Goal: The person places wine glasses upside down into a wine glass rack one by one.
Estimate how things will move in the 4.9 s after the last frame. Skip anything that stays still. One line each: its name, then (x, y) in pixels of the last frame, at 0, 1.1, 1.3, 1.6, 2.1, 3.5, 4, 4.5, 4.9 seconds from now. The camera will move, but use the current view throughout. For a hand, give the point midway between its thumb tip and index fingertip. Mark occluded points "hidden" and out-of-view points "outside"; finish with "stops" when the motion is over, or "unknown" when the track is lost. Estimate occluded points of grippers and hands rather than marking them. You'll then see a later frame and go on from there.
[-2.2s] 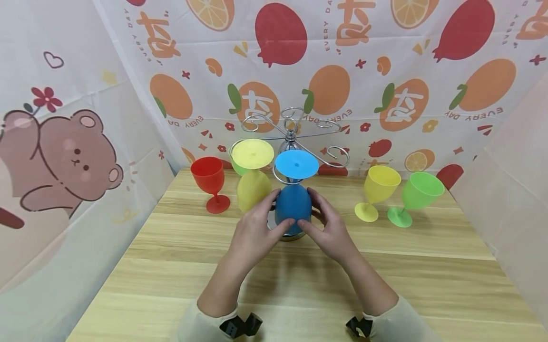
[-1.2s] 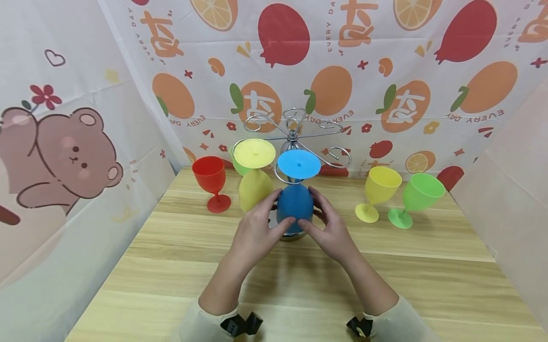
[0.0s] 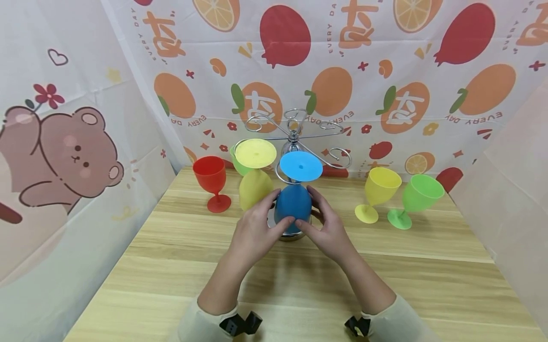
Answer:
blue plastic wine glass: (295, 195) (299, 195) (298, 195) (295, 194) (292, 193) (272, 186) (261, 180) stops
chrome wine glass rack: (293, 145) (293, 145) (293, 145) (293, 146) (294, 146) (292, 166) stops
right hand: (288, 203) (304, 206) (314, 208) (330, 209) (349, 210) (400, 182) (397, 178) (393, 177) (392, 179)

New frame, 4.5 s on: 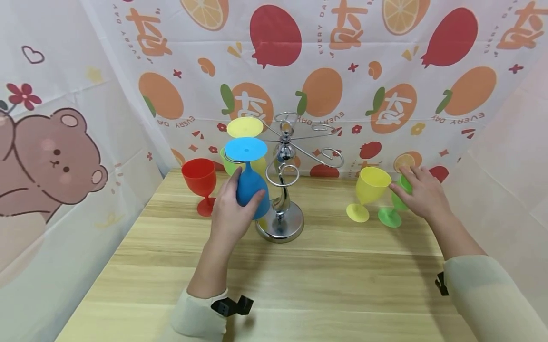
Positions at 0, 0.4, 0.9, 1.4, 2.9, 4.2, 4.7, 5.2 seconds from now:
green plastic wine glass: (399, 199) (399, 199) (399, 199) (399, 199) (407, 214) (362, 211) (350, 212) (348, 214)
right hand: (383, 177) (383, 178) (383, 178) (384, 179) (404, 191) (372, 189) (363, 191) (357, 192)

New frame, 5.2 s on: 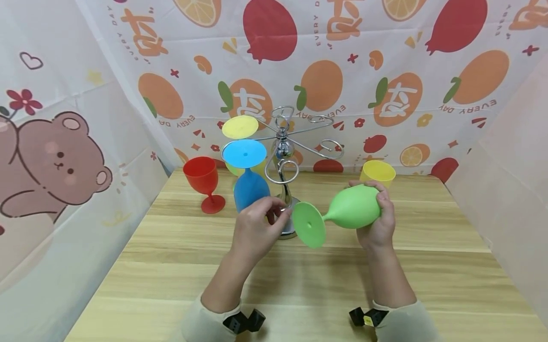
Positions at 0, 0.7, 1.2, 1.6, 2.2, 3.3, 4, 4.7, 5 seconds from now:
green plastic wine glass: (344, 211) (326, 216) (324, 218) (322, 211) (320, 207) (319, 203) (310, 195) (306, 193) (303, 191)
left hand: (274, 209) (302, 222) (303, 225) (301, 216) (299, 212) (297, 210) (288, 203) (284, 198) (282, 197)
right hand: (359, 187) (340, 195) (334, 200) (327, 204) (319, 208) (314, 207) (308, 205) (307, 205) (303, 205)

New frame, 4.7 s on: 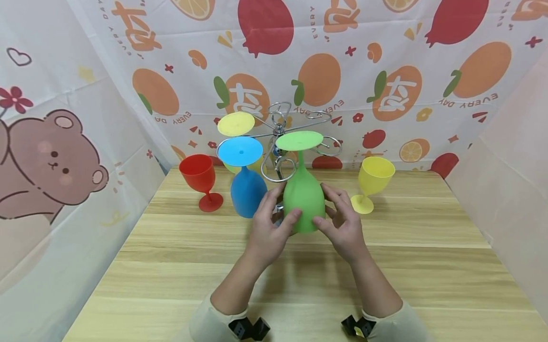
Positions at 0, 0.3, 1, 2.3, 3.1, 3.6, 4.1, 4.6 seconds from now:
green plastic wine glass: (303, 189) (300, 188) (296, 187) (285, 190) (281, 194) (281, 196) (283, 196) (285, 195)
left hand: (280, 195) (279, 194) (276, 193) (268, 199) (266, 204) (267, 205) stops
right hand: (303, 202) (300, 202) (298, 202) (289, 204) (287, 209) stops

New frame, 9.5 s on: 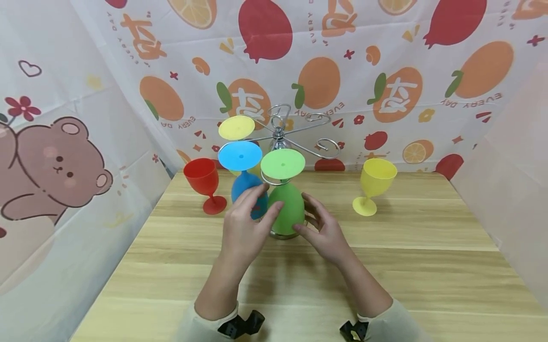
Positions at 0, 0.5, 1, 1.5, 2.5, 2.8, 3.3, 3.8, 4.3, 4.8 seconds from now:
green plastic wine glass: (285, 197) (286, 197) (286, 197) (285, 197) (285, 197) (284, 197) (279, 196) (272, 196) (266, 194) (256, 193)
chrome wine glass rack: (278, 143) (278, 143) (278, 143) (278, 143) (279, 143) (279, 143) (278, 145) (279, 146) (281, 152) (279, 164)
left hand: (262, 194) (274, 181) (274, 177) (270, 175) (262, 171) (259, 171) (252, 170) (244, 170) (236, 168) (224, 165)
right hand: (283, 209) (284, 209) (282, 210) (281, 210) (281, 209) (281, 210) (280, 210) (291, 207) (315, 197) (334, 181)

